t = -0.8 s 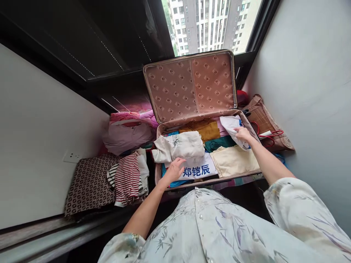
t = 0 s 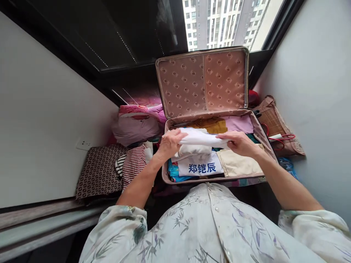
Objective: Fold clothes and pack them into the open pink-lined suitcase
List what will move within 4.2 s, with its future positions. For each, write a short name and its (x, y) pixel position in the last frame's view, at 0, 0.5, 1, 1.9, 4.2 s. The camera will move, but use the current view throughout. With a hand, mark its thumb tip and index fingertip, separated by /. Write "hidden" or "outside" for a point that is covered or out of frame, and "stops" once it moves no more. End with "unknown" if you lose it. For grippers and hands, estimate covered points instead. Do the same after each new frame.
off-white leaf-print garment: (193, 152) (193, 152) (154, 136) (86, 187) (113, 188)
white garment with blue trim: (200, 138) (188, 140) (191, 136) (133, 169) (136, 170)
white shirt with blue Chinese characters: (201, 167) (201, 167) (201, 167) (201, 167) (193, 165)
cream garment: (241, 164) (241, 164) (241, 164) (241, 164) (219, 157)
left hand: (183, 143)/(187, 138) (181, 155)/(184, 142) (177, 142)/(183, 128) (127, 188)/(127, 168) (188, 162)/(186, 162)
right hand: (228, 144)/(214, 139) (200, 154)/(193, 141) (199, 146)/(197, 131) (152, 172)/(142, 168) (204, 159)/(200, 156)

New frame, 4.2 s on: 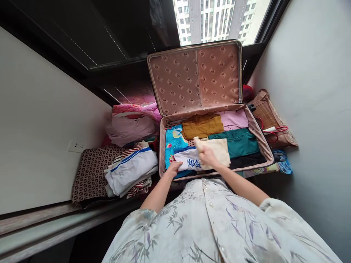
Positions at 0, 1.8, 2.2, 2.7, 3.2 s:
cream garment: (215, 152) hidden (180, 164) (203, 148) hidden
dark teal garment: (237, 142) (194, 158) (200, 153) (188, 164) (192, 163)
right hand: (201, 155)/(197, 152) (188, 155)/(186, 154) (202, 150)/(201, 150) (184, 151)/(182, 144) (195, 127)/(193, 124)

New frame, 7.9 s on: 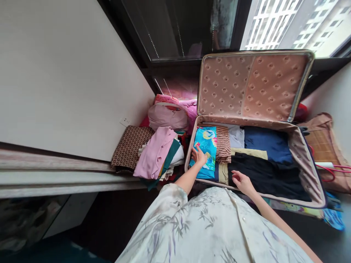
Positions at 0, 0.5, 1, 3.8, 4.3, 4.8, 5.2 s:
bright blue floral garment: (204, 151) (210, 154) (218, 158) (167, 171) stops
brown striped garment: (223, 144) (223, 144) (223, 144) (212, 159) (142, 146) (154, 157) (154, 157)
black garment: (269, 178) (269, 178) (269, 178) (269, 178) (269, 178) (269, 178) (260, 174)
right hand: (234, 178)/(230, 174) (232, 178)/(228, 173) (235, 153)/(222, 157) (213, 154)/(209, 149) (160, 162)/(163, 147) (247, 163)/(251, 156) (267, 174)/(275, 166)

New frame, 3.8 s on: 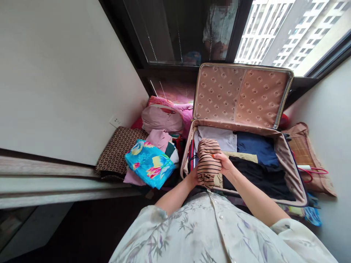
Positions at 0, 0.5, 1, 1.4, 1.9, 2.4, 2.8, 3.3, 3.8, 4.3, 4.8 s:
brown striped garment: (208, 162) (136, 148) (147, 161) stops
black garment: (259, 178) (259, 178) (259, 178) (254, 176) (257, 175) (256, 175) (260, 176) (260, 176) (239, 171) (239, 171) (231, 168)
left hand: (207, 159)/(213, 166) (139, 161)/(135, 160) (143, 170)/(133, 164) (223, 175)/(218, 172) (233, 177)/(227, 173) (228, 180)/(223, 172) (231, 176)/(230, 170) (238, 176)/(239, 174) (232, 173)/(224, 168) (231, 173)/(224, 169) (212, 165)/(212, 167)
right hand: (211, 156)/(207, 152) (157, 165)/(159, 150) (240, 166)/(243, 159) (257, 176)/(264, 168) (271, 184)/(276, 181) (272, 185)/(279, 179) (274, 185)/(275, 181) (277, 184)/(274, 168) (244, 178)/(240, 168) (248, 175)/(244, 167) (249, 170)/(243, 162)

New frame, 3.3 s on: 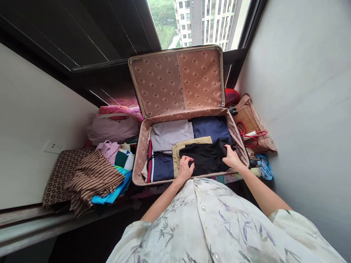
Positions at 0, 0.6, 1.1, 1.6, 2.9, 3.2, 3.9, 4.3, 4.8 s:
black garment: (205, 158) (191, 159) (191, 159) (177, 159) (82, 182) stops
khaki shorts: (184, 147) (184, 147) (184, 147) (184, 147) (194, 158) (191, 157) (172, 132) (172, 132) (171, 122)
left hand: (192, 163)/(193, 161) (188, 162)/(183, 160) (187, 162)/(183, 160) (162, 162)/(166, 163) (110, 184)/(97, 180) (170, 165)/(168, 163) (154, 149)/(152, 146) (172, 156)/(174, 139) (165, 134)/(168, 129)
right hand: (226, 160)/(224, 145) (195, 164)/(194, 155) (193, 161)/(193, 154) (181, 158)/(182, 150) (201, 157)/(202, 153) (197, 157)/(196, 156) (192, 130)/(195, 127) (201, 151)/(203, 139) (190, 154)/(190, 147)

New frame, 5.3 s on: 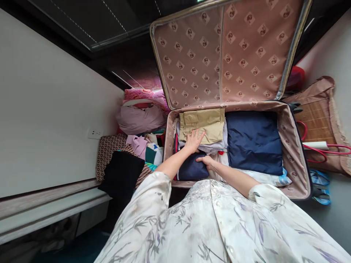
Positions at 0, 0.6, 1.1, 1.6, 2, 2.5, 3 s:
khaki shorts: (202, 126) (204, 117) (211, 129) (225, 153) stops
light grey garment: (215, 147) (222, 124) (224, 143) (228, 190) stops
navy garment with red and white stripes: (192, 167) (234, 155) (213, 150) (203, 147) stops
left hand: (198, 147)/(203, 130) (195, 128)/(200, 123) unknown
right hand: (194, 158)/(197, 156) (248, 160)/(248, 153) unknown

